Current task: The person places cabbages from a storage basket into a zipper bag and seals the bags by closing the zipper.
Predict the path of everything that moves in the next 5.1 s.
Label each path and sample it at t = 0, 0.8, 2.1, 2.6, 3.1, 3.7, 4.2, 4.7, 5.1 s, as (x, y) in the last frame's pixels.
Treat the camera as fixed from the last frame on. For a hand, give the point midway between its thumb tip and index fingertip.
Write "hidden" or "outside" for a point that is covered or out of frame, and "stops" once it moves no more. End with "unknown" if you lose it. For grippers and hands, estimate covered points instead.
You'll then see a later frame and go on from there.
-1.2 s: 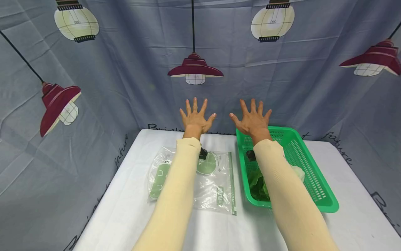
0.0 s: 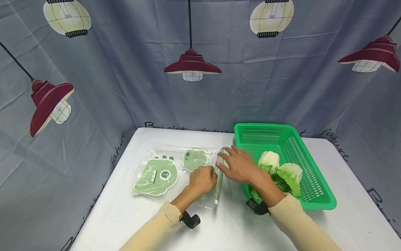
clear zipper bag with green print: (180, 174) (178, 163) (181, 161) (180, 159) (180, 158) (181, 157) (176, 161) (182, 158) (181, 162)
green and white cabbage: (288, 178) (288, 178) (285, 183) (287, 179) (277, 163) (229, 185) (220, 185) (217, 176) (213, 175)
left hand: (217, 177) (200, 174) (203, 171) (203, 169) (202, 164) (203, 166) (207, 174) (210, 178) (205, 170)
right hand: (222, 160) (200, 187) (275, 161) (290, 170) (281, 153) (228, 175) (217, 173) (218, 165) (223, 158)

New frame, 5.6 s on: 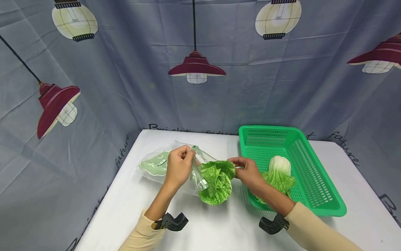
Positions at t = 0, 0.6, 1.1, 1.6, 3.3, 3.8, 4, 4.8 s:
clear zipper bag with green print: (185, 167) (189, 169) (207, 144) (209, 133) (214, 164) (213, 163) (212, 163) (209, 169)
green and white cabbage: (214, 180) (211, 174) (209, 131) (206, 147) (204, 169) (204, 169) (203, 169) (197, 172)
green and white cabbage: (277, 178) (277, 178) (277, 178) (277, 178) (280, 181) (287, 153) (288, 152) (243, 161)
left hand: (196, 157) (190, 149) (181, 121) (178, 106) (227, 138) (225, 136) (224, 136) (226, 140)
right hand: (237, 167) (235, 179) (240, 127) (248, 109) (284, 167) (286, 143) (284, 143) (240, 155)

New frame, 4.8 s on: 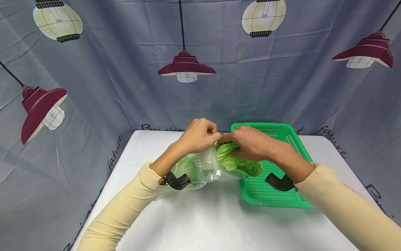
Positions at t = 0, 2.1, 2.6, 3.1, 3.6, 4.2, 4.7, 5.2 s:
clear zipper bag with green print: (200, 167) (208, 144) (206, 140) (213, 141) (208, 141) (209, 144) stops
green and white cabbage: (189, 171) (223, 155) (224, 155) (227, 154) (221, 155) (221, 163) (220, 163) (219, 160)
green and white cabbage: (231, 158) (202, 143) (197, 153) (202, 149) (193, 145) (193, 150) (192, 155) (191, 154)
left hand: (216, 137) (177, 109) (192, 109) (181, 120) (164, 112) (168, 116) (170, 118) (163, 120)
right hand: (230, 152) (249, 126) (243, 101) (256, 110) (255, 110) (193, 120) (169, 119) (186, 119)

